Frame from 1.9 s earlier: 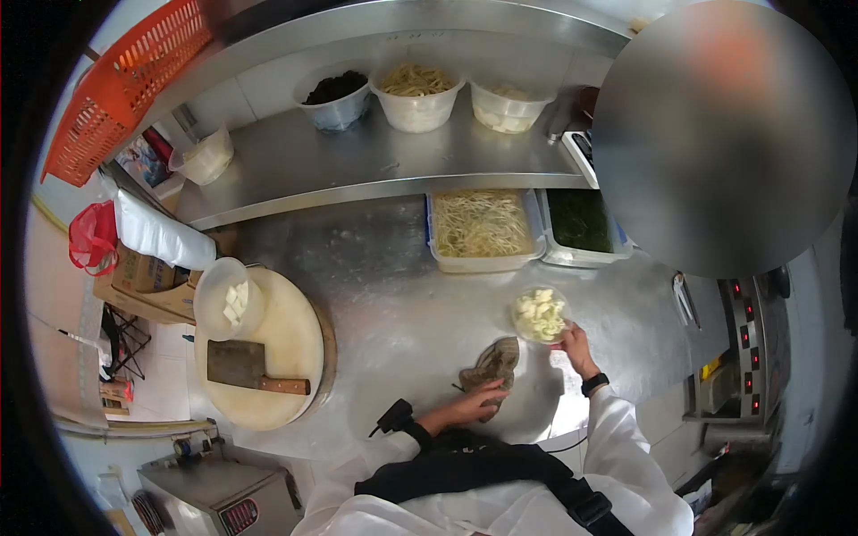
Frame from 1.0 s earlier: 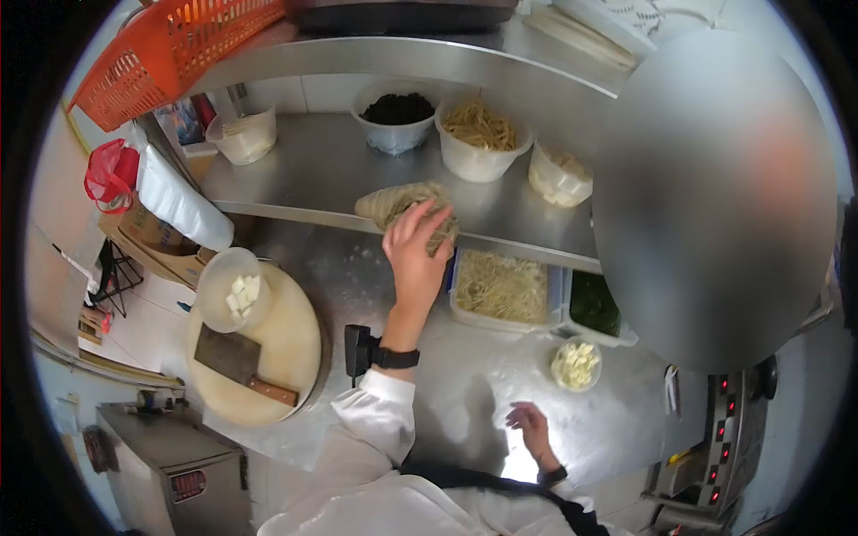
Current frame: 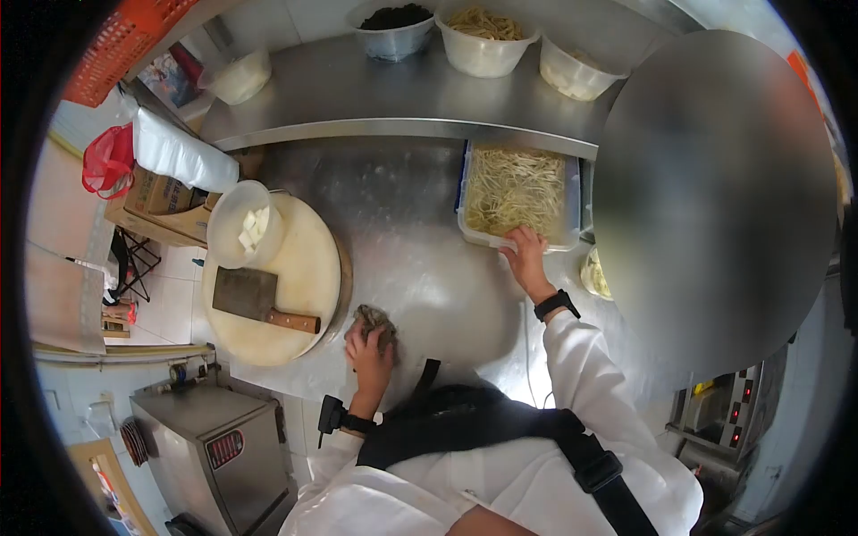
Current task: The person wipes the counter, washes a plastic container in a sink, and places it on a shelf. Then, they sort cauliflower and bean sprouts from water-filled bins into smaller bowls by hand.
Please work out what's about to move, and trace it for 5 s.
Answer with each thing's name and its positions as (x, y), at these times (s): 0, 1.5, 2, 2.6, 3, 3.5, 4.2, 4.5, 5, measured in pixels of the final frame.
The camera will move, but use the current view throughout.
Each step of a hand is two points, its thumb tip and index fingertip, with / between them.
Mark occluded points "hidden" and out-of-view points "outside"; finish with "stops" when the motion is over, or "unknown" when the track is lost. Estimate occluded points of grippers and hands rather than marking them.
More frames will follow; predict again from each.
brown wiping cloth: (375, 326) (479, 376) (638, 342) (635, 330) stops
large clear bin with blue clips: (519, 192) (489, 275) stops
clear round plastic bowl: hidden hidden hidden hidden hidden (662, 225) (377, 298) (369, 289) (383, 305)
bunch of bean sprouts: (515, 192) (486, 275) (486, 275) (486, 275) (486, 275) (486, 275) (486, 275) (486, 275) (483, 287)
left hand: (381, 346)/(378, 330) (427, 401)/(437, 390) (503, 342)/(500, 318) (490, 348)/(496, 325) (492, 359)/(502, 333) (525, 342)/(516, 320) (353, 322)/(350, 303) (345, 312)/(345, 297) (362, 327)/(356, 310)
right hand: (502, 249)/(507, 238) (491, 400)/(485, 390) (656, 326)/(655, 323) (735, 137)/(736, 134) (740, 115)/(740, 109) (680, 275)/(676, 270) (468, 247)/(472, 217) (451, 329)/(441, 289) (486, 288)/(485, 279)

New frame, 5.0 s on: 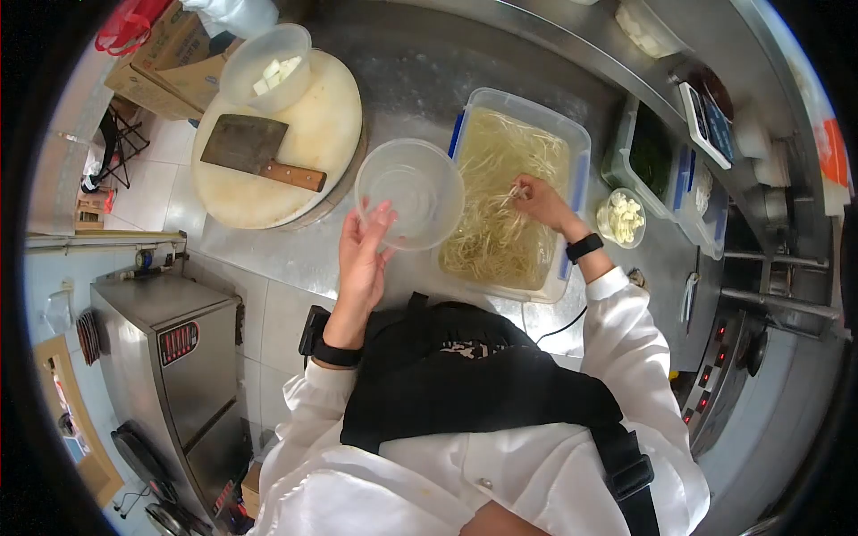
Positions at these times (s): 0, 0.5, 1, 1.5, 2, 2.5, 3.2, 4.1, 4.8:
clear round plastic bowl: (409, 194) (468, 209) (502, 207) (397, 186) (394, 199) (467, 200) (490, 199) (402, 202) (431, 202)
bunch of bean sprouts: (505, 205) (574, 178) (489, 209) (397, 188) (393, 201) (455, 197) (481, 212) (403, 208) (429, 207)
left hand: (383, 214)/(371, 198) (453, 232)/(417, 198) (475, 219)/(464, 202) (365, 209)/(372, 194) (360, 222)/(366, 206) (442, 217)/(423, 193) (463, 209)/(455, 194) (362, 219)/(371, 207) (399, 220)/(394, 198)
right hand: (513, 205)/(513, 194) (573, 182)/(573, 172) (519, 208)/(512, 187) (490, 235)/(497, 201) (484, 232)/(482, 212) (565, 187)/(562, 168) (498, 222)/(476, 184) (471, 202)/(465, 166) (507, 266)/(500, 254)

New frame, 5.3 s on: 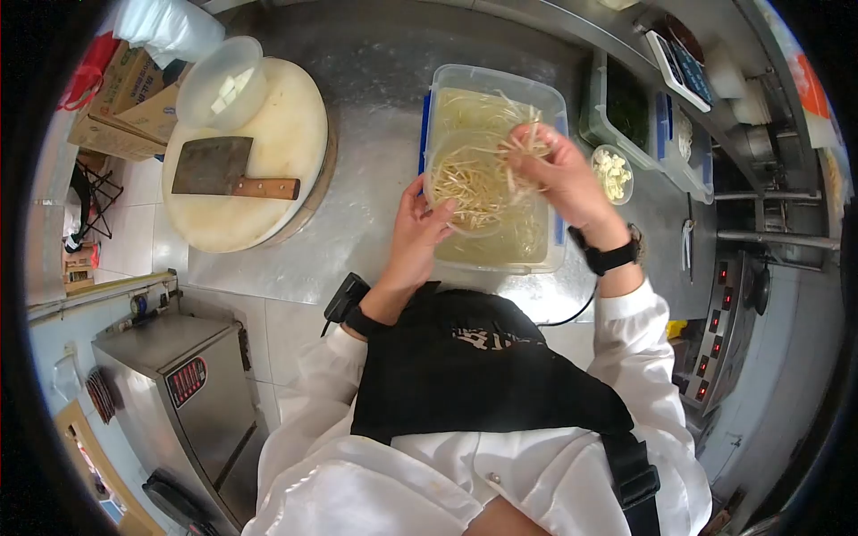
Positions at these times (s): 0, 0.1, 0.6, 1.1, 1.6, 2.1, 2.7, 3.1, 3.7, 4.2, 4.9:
clear round plastic bowl: (473, 182) (475, 179) (478, 188) (485, 192) (399, 191) (378, 179) (443, 179) (467, 178) (458, 174) (378, 176) (376, 180)
bunch of bean sprouts: (468, 189) (471, 188) (475, 198) (478, 203) (401, 195) (381, 184) (439, 187) (457, 184) (455, 180) (381, 177) (378, 183)
left hand: (448, 202)/(430, 179) (453, 202)/(433, 178) (454, 202)/(443, 185) (459, 207)/(445, 182) (366, 216)/(364, 196) (349, 207)/(349, 189) (423, 206)/(404, 179) (443, 205)/(430, 177) (429, 199)/(433, 184) (346, 210)/(364, 193) (347, 215)/(359, 195)
right hand: (510, 165)/(504, 148) (494, 180)/(489, 158) (502, 194)/(482, 162) (500, 185)/(483, 170) (499, 134)/(496, 113) (452, 231)/(447, 214) (494, 165)/(484, 149) (469, 188)/(463, 149) (513, 183)/(504, 163) (529, 122)/(521, 114) (468, 255)/(457, 242)

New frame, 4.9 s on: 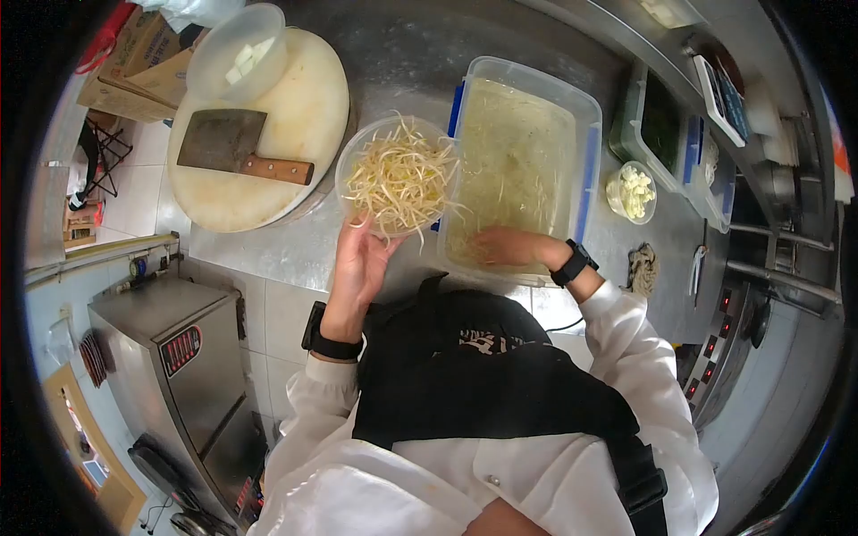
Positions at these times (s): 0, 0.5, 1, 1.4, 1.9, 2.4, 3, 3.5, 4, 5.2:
clear round plastic bowl: (398, 176) (440, 186) (488, 191) (482, 188) (464, 182) (476, 168) (430, 176) (408, 177) (439, 186) (402, 188)
bunch of bean sprouts: (399, 180) (438, 190) (478, 197) (479, 193) (463, 186) (474, 171) (431, 176) (408, 177) (439, 186) (404, 186)
left hand: (363, 211)/(377, 188) (415, 223)/(401, 190) (465, 224)/(445, 184) (455, 221)/(447, 185) (429, 225)/(427, 186) (463, 218)/(438, 170) (403, 216)/(403, 188) (381, 220)/(385, 187) (408, 224)/(392, 181) (355, 212)/(379, 194)
right hand: (483, 259)/(473, 244) (536, 242)/(533, 238) (514, 205)/(487, 169) (584, 198)/(544, 161) (537, 206)/(529, 196) (498, 243)/(499, 223) (554, 173)/(548, 151) (475, 262)/(470, 240) (545, 223)/(540, 215) (541, 130)/(536, 111)

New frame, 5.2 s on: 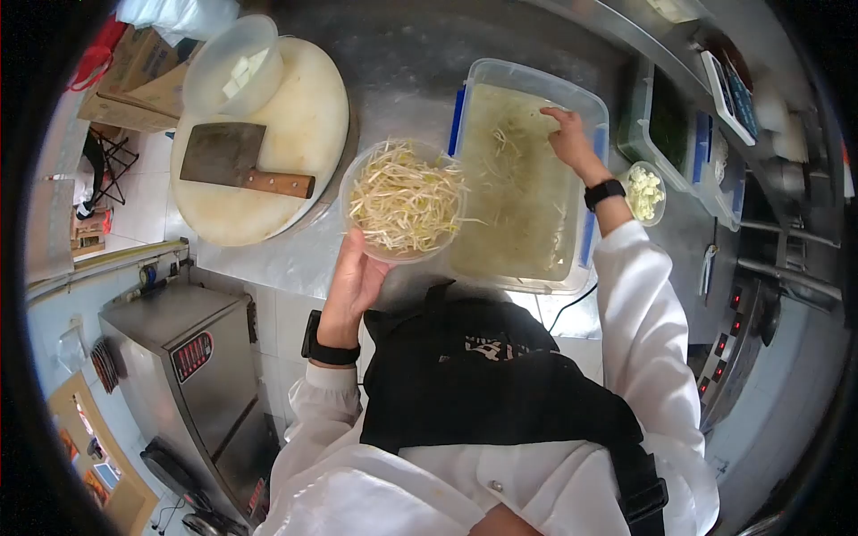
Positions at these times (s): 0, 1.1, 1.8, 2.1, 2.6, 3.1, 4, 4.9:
clear round plastic bowl: (402, 201) (424, 204) (475, 205) (475, 198) (474, 198) (464, 200) (476, 213) (385, 214)
bunch of bean sprouts: (404, 198) (426, 203) (472, 205) (475, 195) (473, 196) (462, 198) (469, 214) (385, 214)
left hand: (354, 227)/(380, 206) (395, 236)/(396, 203) (445, 228)/(448, 200) (436, 220)/(458, 202) (431, 217)/(455, 200) (427, 225)/(438, 202) (442, 232)/(446, 204) (336, 244)/(360, 220)
right hand: (545, 133)/(540, 113) (529, 252)/(522, 239) (517, 243)/(492, 213) (497, 260)/(489, 244) (498, 267)/(489, 253) (505, 230)/(501, 187) (500, 212)/(499, 168) (466, 136)/(468, 123)

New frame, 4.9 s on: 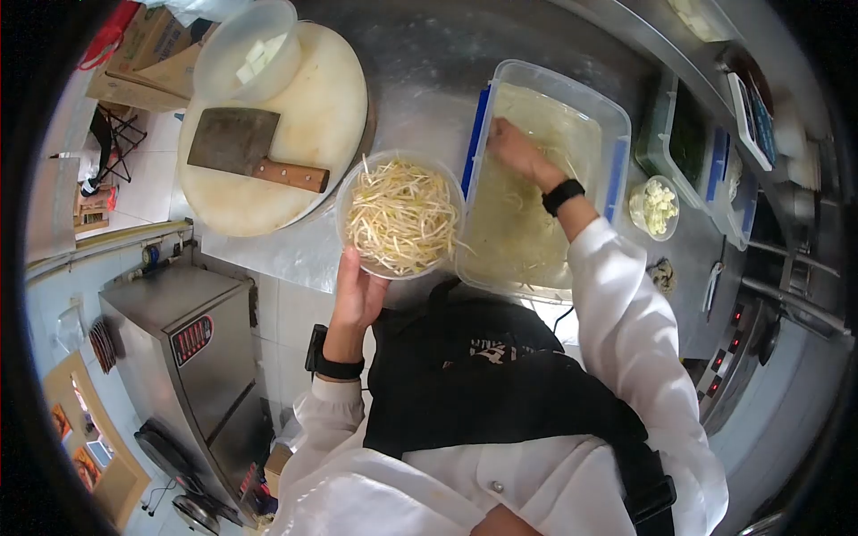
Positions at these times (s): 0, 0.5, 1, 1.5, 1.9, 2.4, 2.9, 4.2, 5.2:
clear round plastic bowl: (401, 214) (419, 209) (456, 218) (460, 218) (440, 217) (413, 216) (472, 227) (373, 211) (378, 212)
bunch of bean sprouts: (401, 214) (420, 211) (454, 221) (459, 219) (441, 219) (417, 218) (470, 230) (374, 211) (380, 212)
left hand: (349, 244)/(374, 218) (369, 237)/(392, 208) (420, 249)/(413, 210) (412, 244)/(422, 215) unknown
right hand: (487, 138)/(489, 123) (473, 269)/(470, 261) (554, 271)/(548, 255) (556, 158)/(548, 137) (517, 179)/(505, 169) (511, 280)/(508, 272) (565, 263)/(558, 254) (561, 190)/(552, 168) (501, 191)/(492, 183)

